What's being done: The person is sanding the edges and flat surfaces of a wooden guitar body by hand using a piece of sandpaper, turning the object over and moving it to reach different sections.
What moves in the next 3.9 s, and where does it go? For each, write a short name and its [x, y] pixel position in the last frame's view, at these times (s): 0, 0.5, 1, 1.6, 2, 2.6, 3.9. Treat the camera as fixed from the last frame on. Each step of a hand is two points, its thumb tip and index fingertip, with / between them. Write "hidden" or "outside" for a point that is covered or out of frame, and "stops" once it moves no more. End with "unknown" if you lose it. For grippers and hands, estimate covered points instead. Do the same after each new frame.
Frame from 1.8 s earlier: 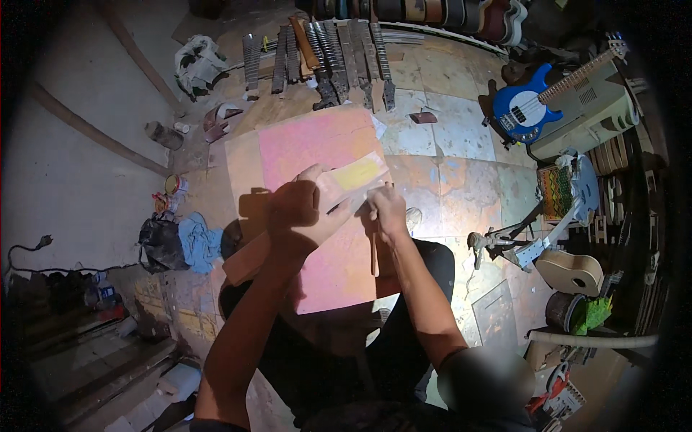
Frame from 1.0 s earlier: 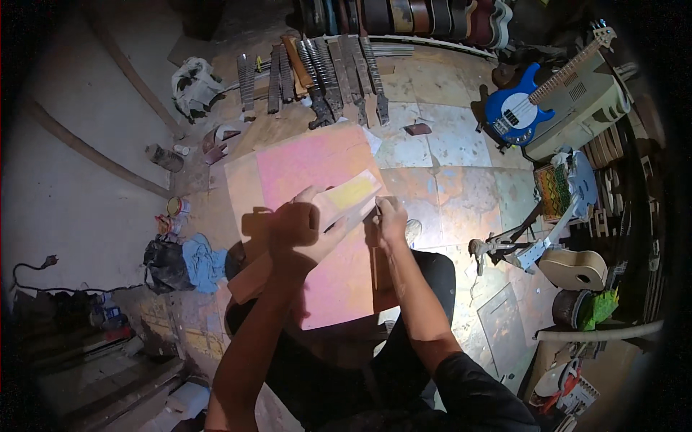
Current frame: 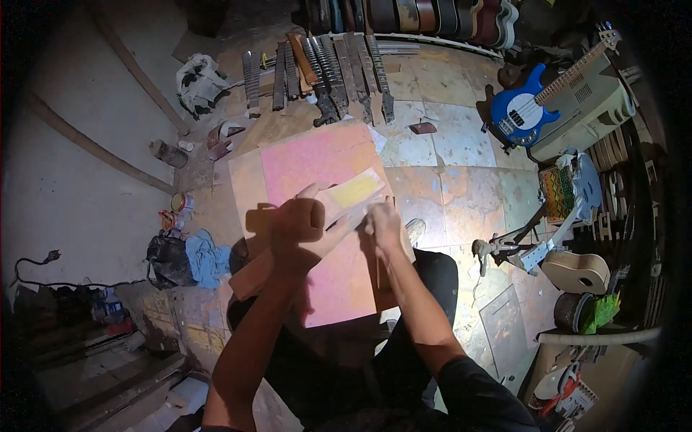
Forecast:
small piece of sandpaper: [370, 213] [368, 212] [369, 213] [376, 205] [391, 206] [393, 199] [380, 196]
left hand: [343, 221]/[327, 191] [343, 220]/[325, 193] [343, 223]/[327, 194] [345, 215]/[319, 184] [348, 215]/[322, 182] [348, 220]/[323, 188] [340, 229]/[326, 206]
right hand: [375, 203]/[374, 205] [372, 203]/[372, 206] [377, 201]/[377, 204] [376, 239]/[370, 205] [391, 225]/[392, 193] [394, 197]/[392, 197] [382, 192]/[377, 197]

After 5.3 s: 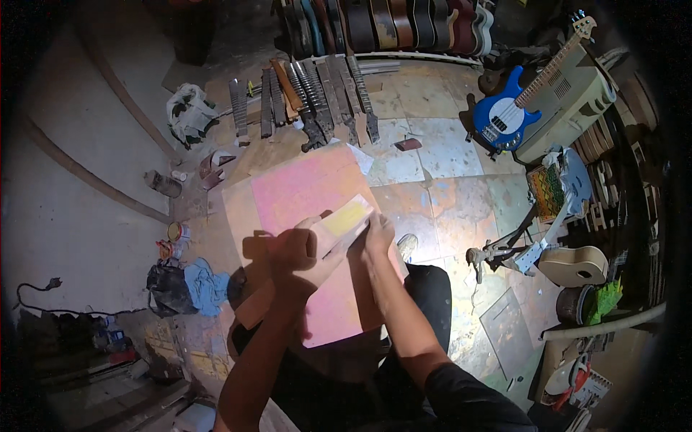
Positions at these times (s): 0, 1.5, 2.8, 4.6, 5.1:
small piece of sandpaper: [372, 219] [370, 220] [362, 224] stops
left hand: [333, 245]/[320, 226] [324, 242]/[304, 217] [326, 249]/[307, 217] [321, 242]/[302, 240] [322, 242]/[302, 242]
right hand: [374, 209]/[369, 215] [367, 242]/[371, 208] [359, 223]/[363, 225] stops

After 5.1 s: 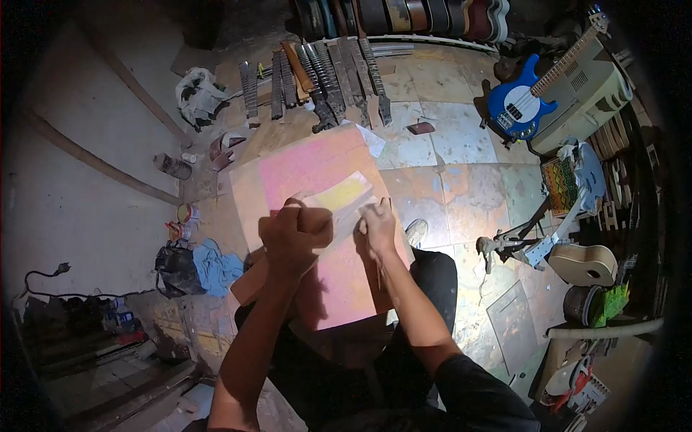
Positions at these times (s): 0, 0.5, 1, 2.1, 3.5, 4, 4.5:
unfinished wooden guitar body: [314, 227] [311, 227] [311, 227] [314, 228] [316, 233] [301, 239] [308, 263]
small piece of sandpaper: [367, 210] [364, 211] [364, 210] [373, 206] [390, 233] [416, 257] [390, 291]
left hand: [325, 223]/[304, 224] [325, 224]/[301, 216] [324, 224]/[307, 208] [321, 226]/[302, 222] [330, 217]/[303, 194] [263, 295]/[241, 282] [272, 326]/[247, 311]
right hand: [365, 206]/[370, 211] [366, 203]/[369, 209] [368, 202]/[370, 208] [368, 201]/[369, 205] [390, 228]/[383, 219] [407, 271]/[406, 251] [384, 297]/[386, 272]

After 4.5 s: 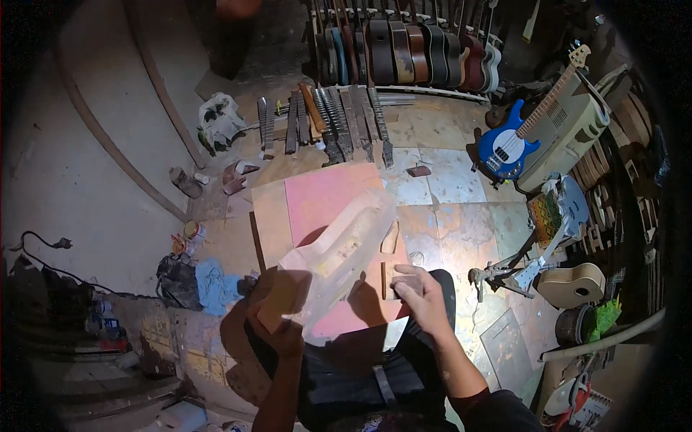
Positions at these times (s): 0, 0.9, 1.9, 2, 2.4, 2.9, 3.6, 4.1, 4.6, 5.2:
unfinished wooden guitar body: [330, 262] [356, 272] [369, 280] [372, 280] [387, 283] [398, 277] [398, 275] [390, 274] stops
small piece of sandpaper: [402, 282] [385, 290] [426, 266] [429, 260] [417, 257] [426, 253] [421, 250] [422, 240] [420, 235] [412, 250]
left hand: [291, 319]/[268, 305] [328, 329]/[307, 294] [366, 328]/[339, 287] [366, 329]/[341, 286] [380, 331]/[372, 279] [392, 329]/[385, 278] [392, 328]/[384, 281] [387, 323]/[376, 276] stops
right hand: [398, 286]/[397, 267] [376, 295]/[379, 253] [420, 261]/[419, 247] [421, 257]/[420, 247] [408, 245]/[418, 244] [415, 238]/[424, 241] [408, 241]/[419, 241] [408, 236]/[418, 237] [402, 237]/[412, 238] [400, 245]/[410, 244]

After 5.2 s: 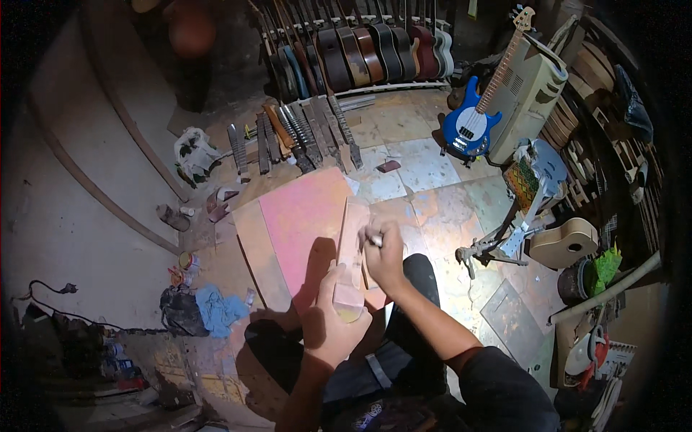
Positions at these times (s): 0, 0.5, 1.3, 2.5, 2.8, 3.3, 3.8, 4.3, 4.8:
unfinished wooden guitar body: [350, 261] [348, 262] [342, 260] [331, 268] [326, 267] [326, 265] [322, 267] [324, 269] [326, 272]
small piece of sandpaper: [373, 237] [370, 236] [361, 241] [357, 214] [362, 221] [366, 210] [389, 247] [357, 251] [386, 250]
left hand: [359, 310]/[337, 268] [354, 310]/[332, 267] [352, 306]/[330, 263] [335, 319]/[319, 276] [329, 320]/[313, 275] [324, 317]/[308, 274] [322, 314]/[305, 272] [325, 316]/[310, 274] [326, 318]/[312, 275]
right hand: [361, 235]/[369, 232] [363, 232]/[367, 232] [359, 235]/[361, 230] [349, 250]/[351, 201] [349, 238]/[349, 205] [364, 221]/[360, 198] [401, 238]/[374, 227] [359, 252]/[372, 230] [367, 252]/[374, 245]

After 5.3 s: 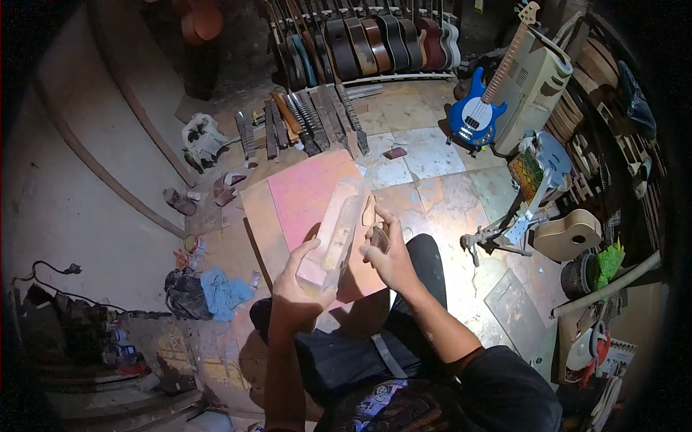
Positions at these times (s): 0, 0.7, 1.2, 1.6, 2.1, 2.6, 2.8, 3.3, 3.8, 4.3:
unfinished wooden guitar body: [334, 238] [324, 235] [337, 193] [322, 222] [308, 235] [312, 244] [310, 251] stops
small piece of sandpaper: [378, 239] [376, 198] [417, 193] [401, 215] [384, 235] [372, 251] [369, 250] [368, 252] [368, 253] [362, 240]
left hand: [332, 286]/[314, 242] [297, 256]/[299, 218] [302, 253]/[308, 262] [289, 251]/[299, 247] [273, 261]/[275, 273] [276, 271]/[278, 273] [273, 275]/[276, 276] [311, 238]/[287, 234] [325, 231]/[297, 219] [325, 232]/[297, 219]
right hand: [362, 243]/[375, 212] [374, 241]/[380, 189] [386, 197]/[407, 184] [383, 223]/[382, 223] [366, 246]/[368, 255] [373, 256]/[373, 253] [371, 255]/[370, 254] [368, 254]/[370, 252] [362, 254]/[364, 253] [357, 246]/[362, 248]

